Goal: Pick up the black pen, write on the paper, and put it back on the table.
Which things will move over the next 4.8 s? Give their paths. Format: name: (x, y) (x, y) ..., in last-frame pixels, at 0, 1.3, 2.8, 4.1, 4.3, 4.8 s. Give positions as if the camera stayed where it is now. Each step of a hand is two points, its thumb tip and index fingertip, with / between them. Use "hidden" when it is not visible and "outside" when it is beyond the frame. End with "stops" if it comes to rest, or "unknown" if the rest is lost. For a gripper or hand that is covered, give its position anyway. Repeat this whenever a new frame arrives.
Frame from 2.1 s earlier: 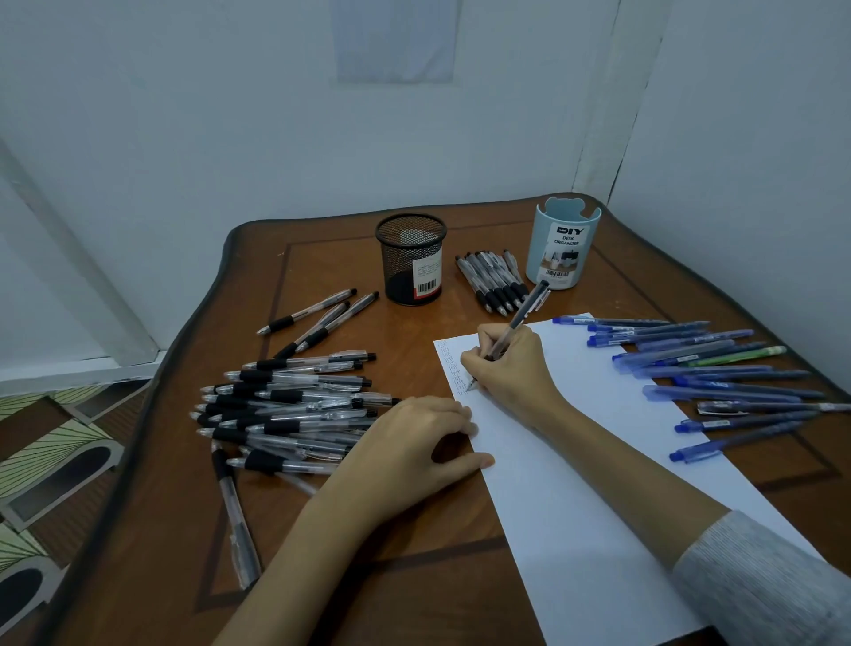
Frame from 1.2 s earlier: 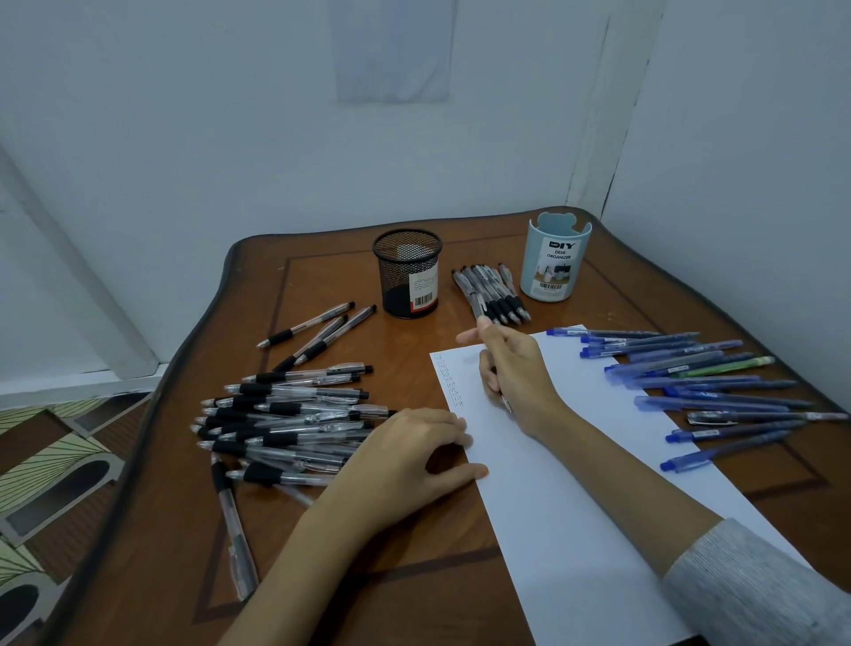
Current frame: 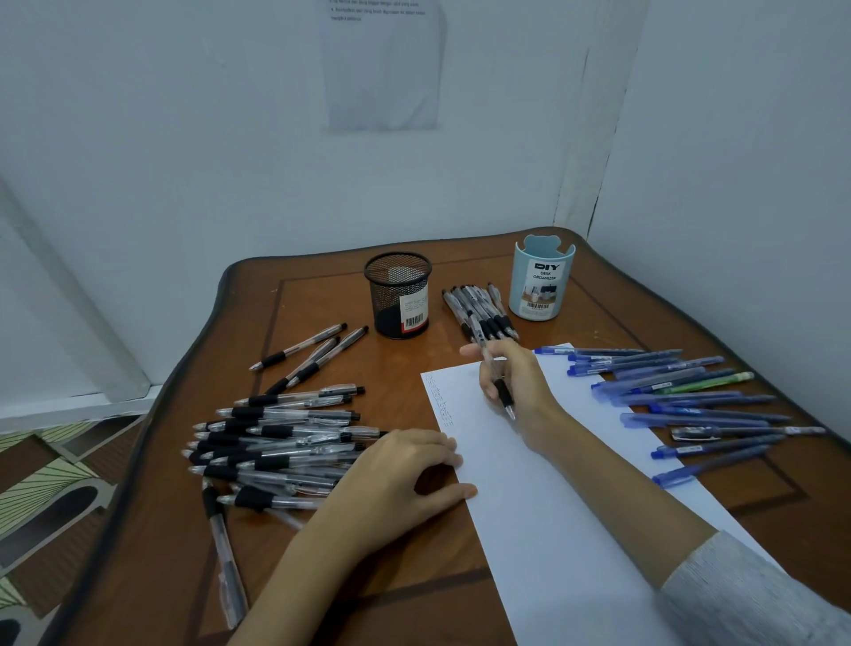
clear pen with black grip: (327, 357) (327, 357) (520, 361) (486, 375) stops
left hand: (482, 490)/(480, 449) (473, 474)/(469, 448) (473, 487)/(467, 460) stops
right hand: (484, 347)/(456, 355) (373, 347)/(356, 328) (495, 295)/(471, 319) (446, 378)/(467, 398) (455, 387)/(469, 399) (450, 389)/(464, 401)

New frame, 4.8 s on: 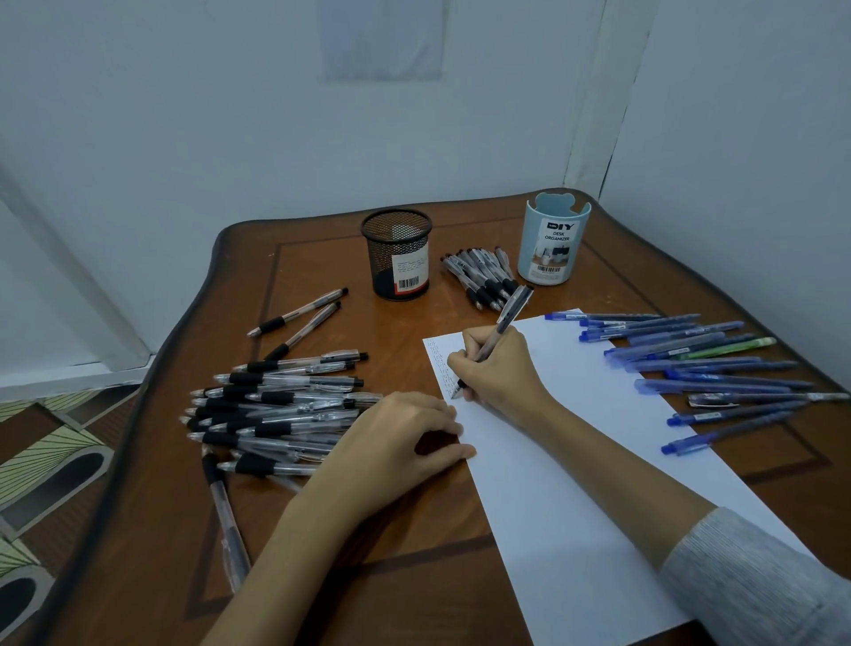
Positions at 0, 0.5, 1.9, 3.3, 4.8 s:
clear pen with black grip: (493, 341) (504, 336) (492, 351) (467, 282) hidden
clear pen with black grip: (302, 362) (302, 362) (302, 362) (302, 362) (530, 324)
right hand: (457, 355)/(472, 367) (464, 351)/(476, 363) (479, 305)/(453, 316) (469, 263)/(465, 256) (520, 259)/(496, 280)

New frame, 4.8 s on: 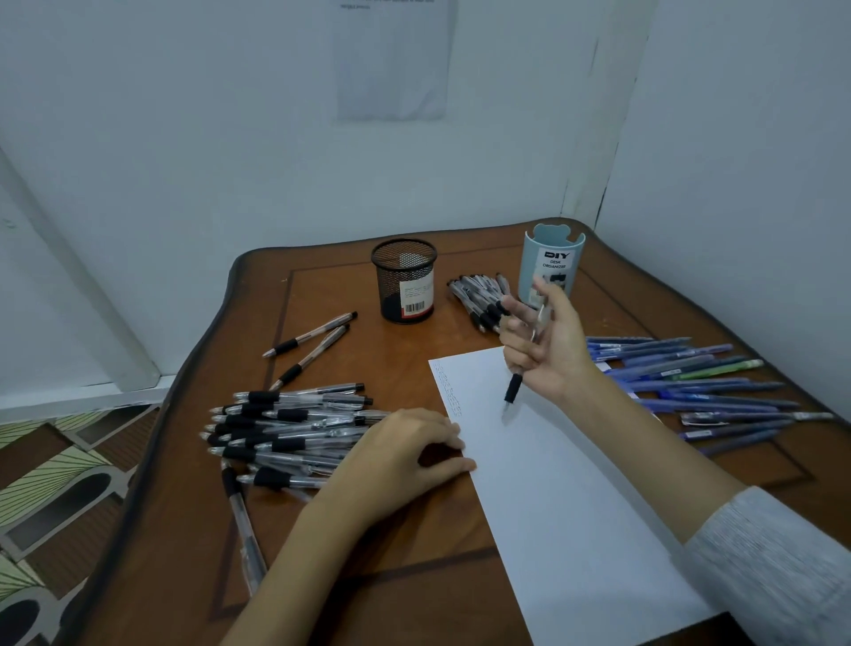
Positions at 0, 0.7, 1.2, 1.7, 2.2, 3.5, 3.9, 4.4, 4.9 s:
clear pen with black grip: (529, 346) (510, 350) (500, 362) (505, 361) (502, 364) (499, 377) (493, 361) (461, 305) (452, 319)
right hand: (520, 286)/(498, 305) (458, 334)/(482, 368) (469, 376)/(483, 387) (469, 373)/(485, 386) (467, 376)/(483, 388) (486, 333)/(463, 329) (490, 346)/(466, 344) (462, 308)/(462, 303) (473, 344)/(472, 349)

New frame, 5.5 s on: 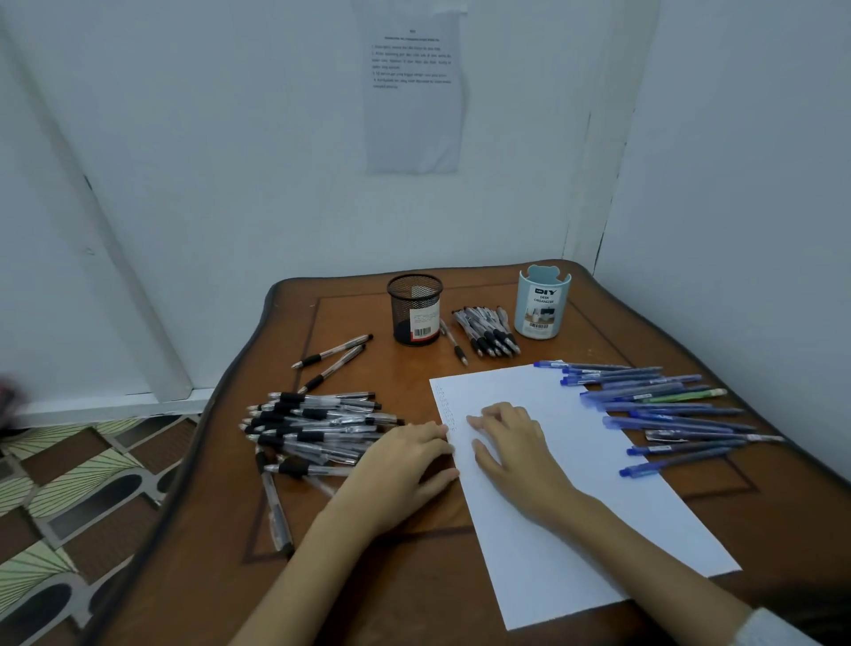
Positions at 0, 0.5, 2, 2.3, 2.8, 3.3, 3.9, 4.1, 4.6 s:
clear pen with black grip: (314, 470) (348, 468) (503, 385) (489, 383) stops
clear pen with black grip: (273, 497) (335, 493) (298, 485) stops
left hand: (465, 461)/(468, 435) (311, 484)/(306, 451) (458, 480)/(464, 451) (452, 474)/(463, 452) (450, 474)/(459, 463) (449, 474)/(456, 471) stops
right hand: (472, 430)/(464, 405) (391, 450)/(390, 446) (474, 359)/(464, 387) (442, 370)/(466, 398) (436, 386)/(462, 414) (452, 405)/(467, 415) stops

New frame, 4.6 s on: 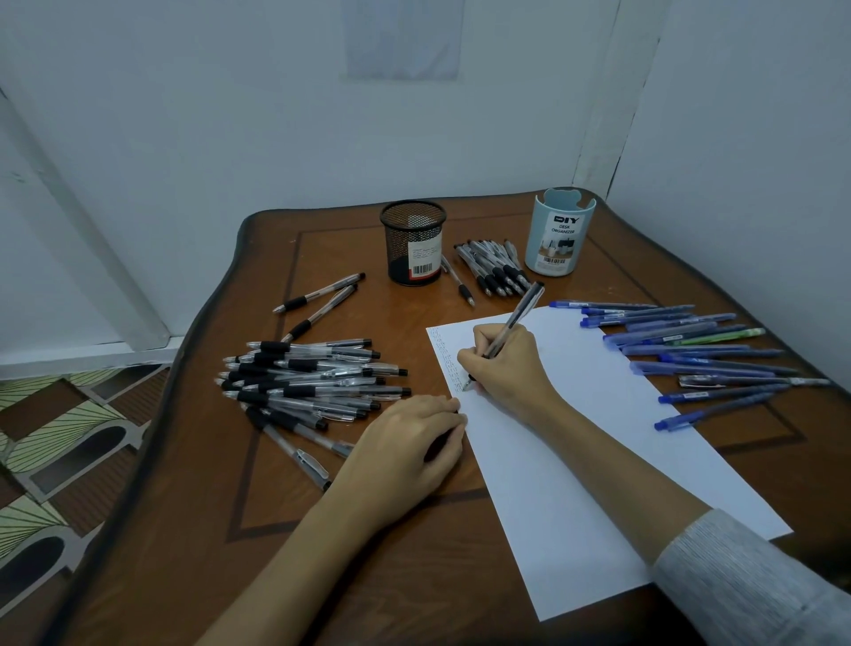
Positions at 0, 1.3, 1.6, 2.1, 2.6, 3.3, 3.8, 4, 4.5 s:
clear pen with black grip: (504, 334) (506, 334) (489, 285) (469, 277) hidden hidden hidden hidden hidden
clear pen with black grip: (354, 370) (354, 370) (354, 370) (354, 370) (351, 368) (539, 312) (522, 327) (508, 326) (509, 330)
left hand: (465, 433)/(468, 427) (480, 437)/(477, 426) (486, 444)/(472, 427) (477, 437)/(465, 420) (492, 453)/(472, 436) (501, 469)/(483, 441) (508, 475)/(493, 444) (507, 473)/(496, 445) (506, 472)/(487, 441)
right hand: (467, 351)/(482, 363) (490, 301)/(481, 307) (491, 288)/(483, 295) (466, 276)/(461, 276) (399, 371)/(394, 363) (546, 247)/(531, 252) (522, 291)/(476, 305) (482, 306)/(466, 329) (456, 322)/(472, 350)

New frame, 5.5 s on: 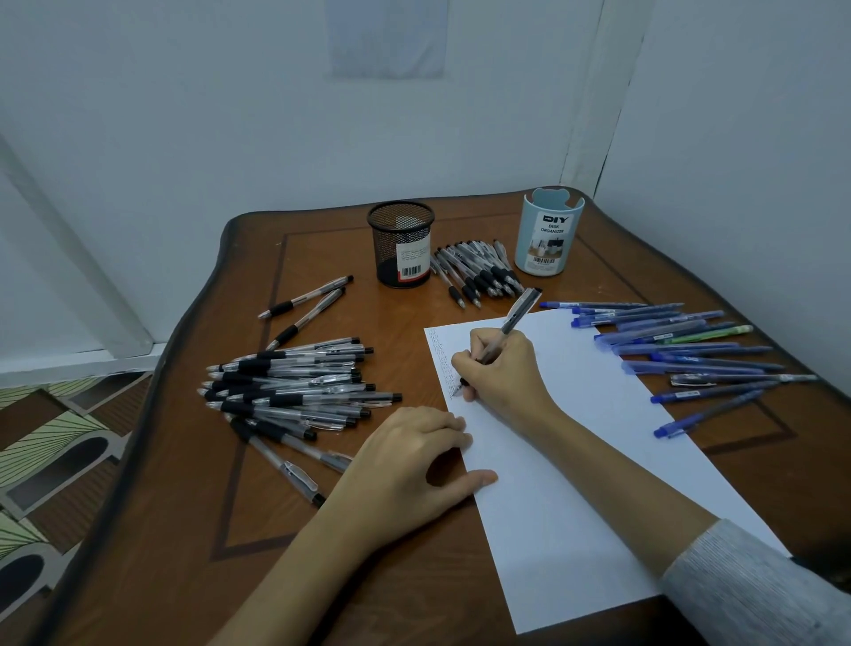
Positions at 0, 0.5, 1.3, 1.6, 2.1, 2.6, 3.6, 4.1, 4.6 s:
clear pen with black grip: (499, 340) (499, 341) (515, 331) (497, 339) (486, 344) (449, 281) hidden hidden hidden
clear pen with black grip: (316, 354) (316, 354) (316, 354) (316, 354) (316, 354) (316, 354) (309, 351) (507, 311) (532, 338)
right hand: (459, 355)/(475, 367) (460, 355)/(480, 368) (469, 332)/(481, 353) (492, 304)/(465, 324) (483, 325)/(454, 323) (457, 267)/(461, 270) (370, 344)/(365, 340) (514, 234)/(504, 239) (513, 289)/(491, 283)

